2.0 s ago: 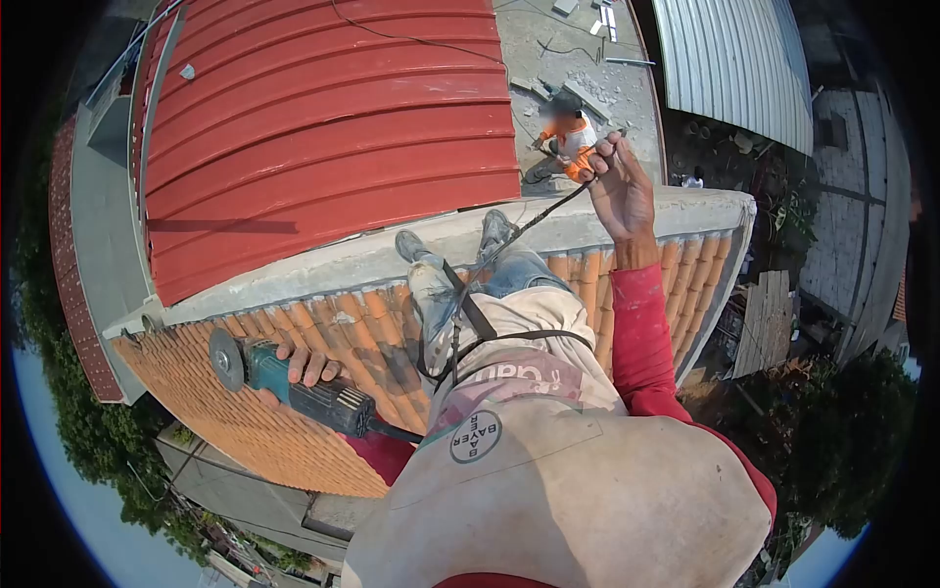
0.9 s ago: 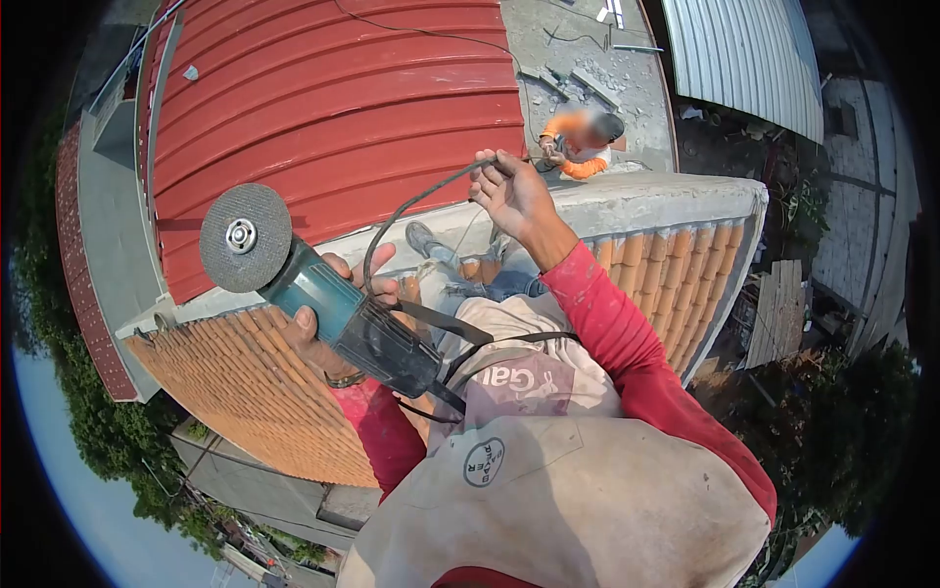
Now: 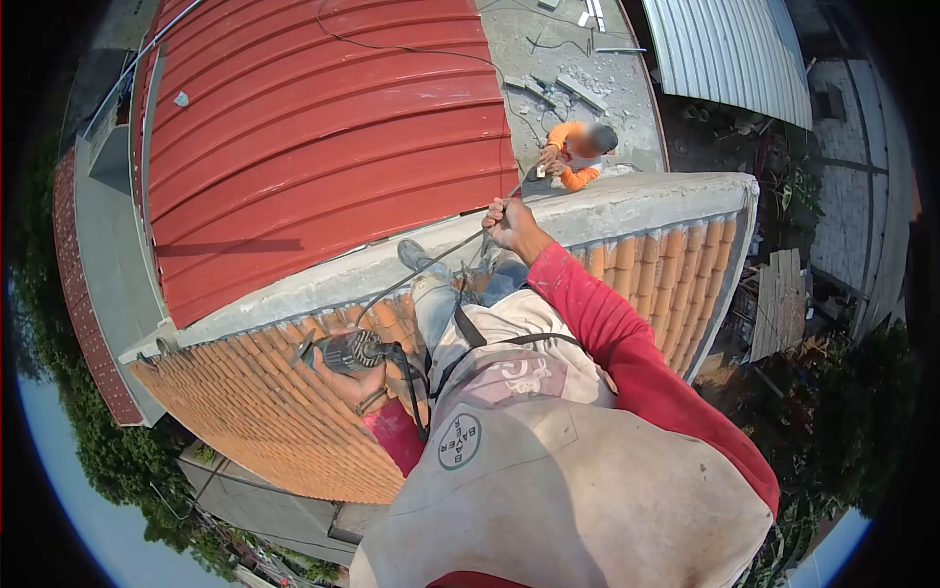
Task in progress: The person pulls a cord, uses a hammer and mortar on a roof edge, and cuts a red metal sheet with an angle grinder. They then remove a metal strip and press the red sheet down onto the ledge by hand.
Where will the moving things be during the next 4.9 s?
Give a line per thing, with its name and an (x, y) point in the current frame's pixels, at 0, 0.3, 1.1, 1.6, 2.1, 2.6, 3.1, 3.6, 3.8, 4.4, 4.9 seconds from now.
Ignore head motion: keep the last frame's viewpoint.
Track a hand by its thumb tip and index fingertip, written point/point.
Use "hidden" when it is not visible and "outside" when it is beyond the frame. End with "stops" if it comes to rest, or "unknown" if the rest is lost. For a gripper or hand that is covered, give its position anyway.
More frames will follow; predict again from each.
teal angle grinder: (341, 353) (355, 346) (382, 332) (351, 343) (335, 371) (340, 366) (336, 366) (340, 366) stops
black power cord: (445, 256) (453, 253) (468, 248) (508, 250) (520, 252) (524, 255) (516, 252) stops
left hand: (314, 350)/(329, 337) (328, 340)/(346, 327) (358, 318)/(386, 311) (325, 336)/(342, 323) (311, 369)/(324, 356) (313, 362)/(326, 349) (315, 361)/(322, 348) (315, 366)/(323, 351) (319, 363)/(327, 348) stops
right hand: (497, 200)/(497, 198) (511, 200)/(512, 199) (522, 196)/(521, 195) (536, 198)/(532, 195) (554, 199)/(554, 200) (558, 200)/(557, 201) (551, 197)/(548, 197) (548, 202)/(544, 201) stops

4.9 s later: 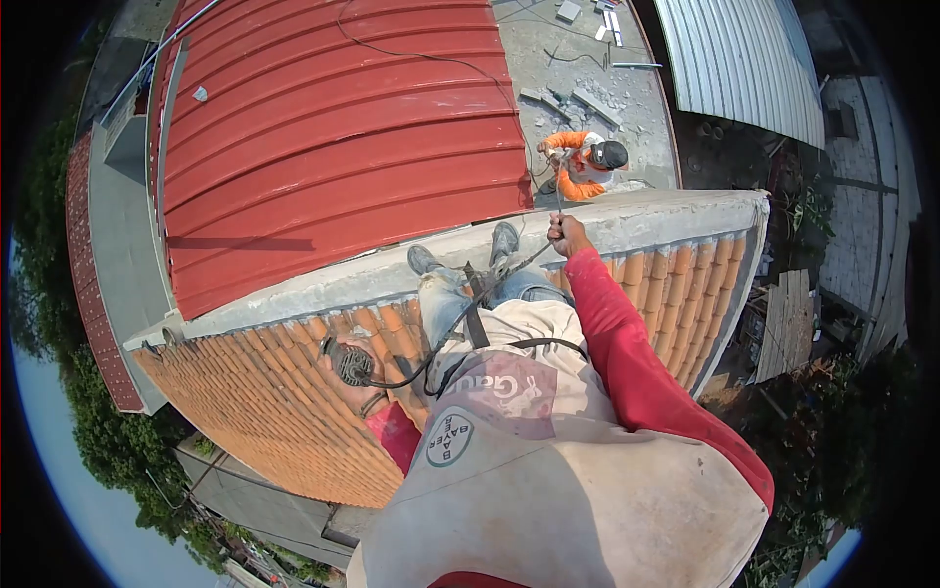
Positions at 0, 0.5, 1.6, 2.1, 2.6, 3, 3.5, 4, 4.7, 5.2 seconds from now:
teal angle grinder: (350, 362) (340, 372) (348, 377) (346, 385) (324, 387) (332, 378) (344, 371) (340, 374) (338, 381) (336, 381)
left hand: (326, 355)/(332, 341) (318, 365)/(327, 348) (323, 375)/(332, 359) (323, 384)/(332, 371) (306, 384)/(312, 373) (311, 373)/(319, 363) (319, 366)/(333, 353) (316, 372)/(324, 359) (318, 383)/(319, 367) (313, 380)/(318, 366)
right hand: (558, 215)/(553, 213) (553, 222)/(549, 219) (552, 214)/(551, 212) (544, 210)/(543, 210) (541, 218)/(538, 217) (543, 217)/(540, 215) (548, 218)/(546, 217) (543, 220)/(540, 219) (537, 217)/(537, 217) (528, 214)/(528, 214)

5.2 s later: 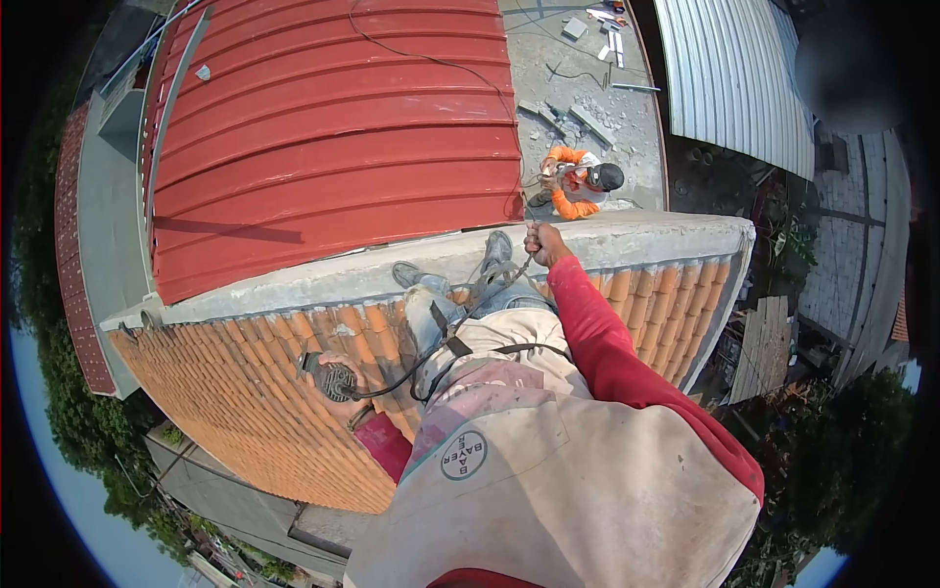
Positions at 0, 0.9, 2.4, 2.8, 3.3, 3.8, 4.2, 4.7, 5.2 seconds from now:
teal angle grinder: (332, 378) (255, 442) (118, 373) (107, 348) (124, 355) (135, 361) (137, 362) (134, 360) (128, 360)
black power cord: (507, 282) (196, 270) (124, 335) (119, 330) hidden hidden hidden hidden hidden
claw hammer: hidden hidden (146, 320) (146, 320) (146, 320) (146, 320) (144, 321) (152, 347) (132, 326)
left hand: (309, 376)/(314, 361) (250, 449)/(249, 438) (119, 376)/(116, 367) (107, 349)/(106, 342) (122, 356)/(123, 349) (132, 361)/(133, 353) (135, 358)/(137, 349) (131, 362)/(134, 352) (128, 363)/(127, 355)
right hand: (531, 224)/(532, 224) (191, 250)/(198, 260) (111, 314)/(112, 318) (116, 328)/(119, 330) (128, 325)/(130, 324) (147, 330)/(146, 328) (147, 318)/(148, 313) (155, 347)/(156, 343) (136, 330)/(139, 328)

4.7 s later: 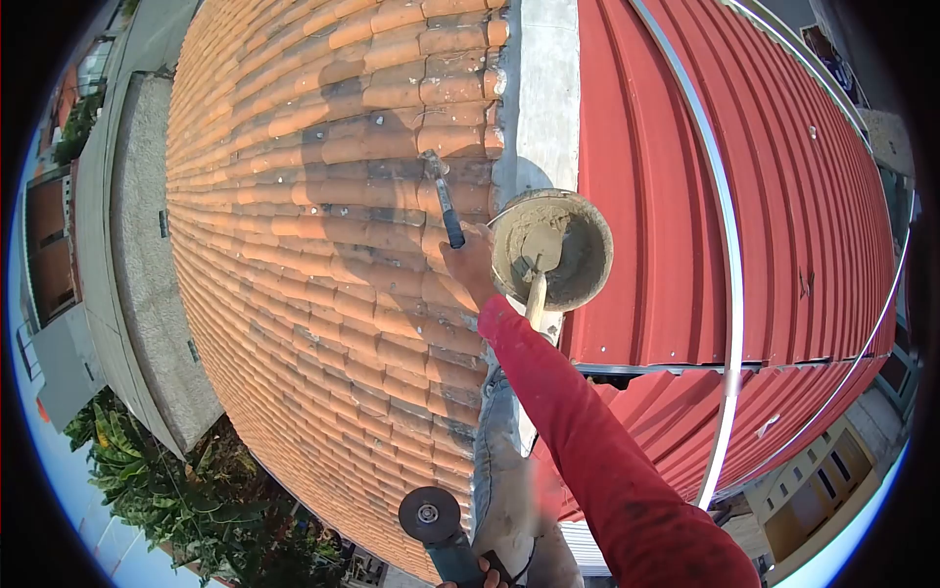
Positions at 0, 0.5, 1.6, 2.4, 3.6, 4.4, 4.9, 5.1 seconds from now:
teal angle grinder: (448, 547) (455, 561) outside outside outside outside outside outside
black power cord: hidden hidden outside outside outside (496, 570) (499, 578) (501, 582)
claw hammer: (445, 201) (602, 240) outside outside outside (509, 586) (506, 585) outside
mortar bucket with trowel: (549, 250) (562, 264) outside outside outside (512, 585) stops
left hand: (443, 565)/(479, 533) (439, 569)/(478, 563) outside outside outside outside outside outside
right hand: (444, 240)/(456, 233) (566, 292)/(564, 284) outside outside outside (510, 580)/(509, 578) (506, 578)/(506, 576) (488, 582)/(483, 579)

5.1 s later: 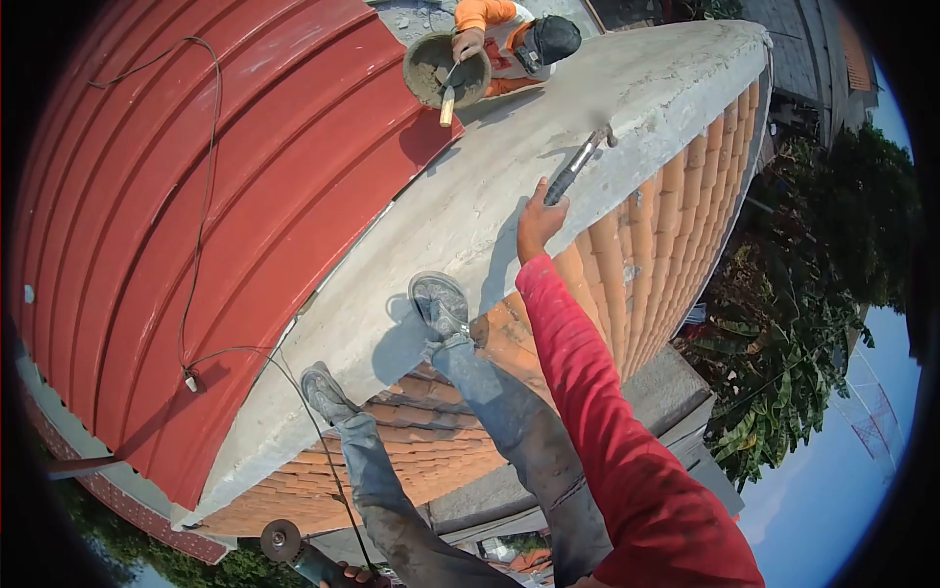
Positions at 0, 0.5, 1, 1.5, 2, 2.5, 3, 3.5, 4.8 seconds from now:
teal angle grinder: (308, 560) outside outside hidden hidden outside (165, 575) (176, 513) (183, 506)
black power cord: (304, 400) (248, 443) outside hidden hidden outside (199, 580) (185, 514) (188, 499)
claw hammer: (577, 163) (567, 221) hidden hidden hidden hidden hidden hidden hidden
left hand: (321, 569)/(341, 564) outside/(342, 582) outside unknown
right hand: (544, 179)/(550, 195) (546, 232)/(563, 244) outside unknown

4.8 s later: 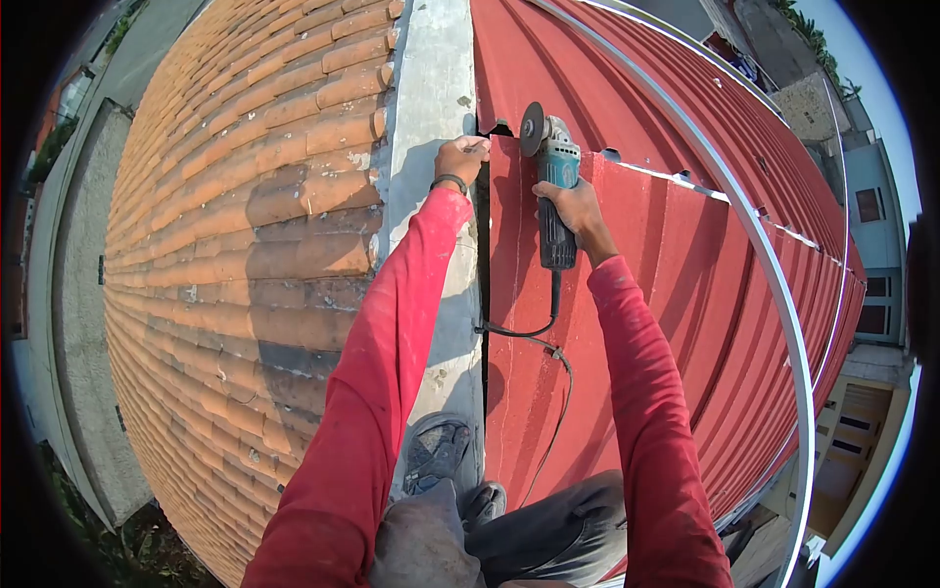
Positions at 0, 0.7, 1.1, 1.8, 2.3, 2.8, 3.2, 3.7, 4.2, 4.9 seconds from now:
teal angle grinder: (557, 188) (558, 183) (556, 181) (555, 193) (555, 195) (553, 195) (553, 197) (553, 206) (554, 216) (555, 228)
right hand: (538, 189)/(546, 189) (538, 184)/(546, 188) (537, 184)/(545, 187) (539, 199)/(545, 199) (536, 199)/(545, 198) (537, 202)/(545, 202) (536, 204)/(544, 205) (536, 214)/(545, 213) (537, 226)/(546, 220) (537, 239)/(545, 231)

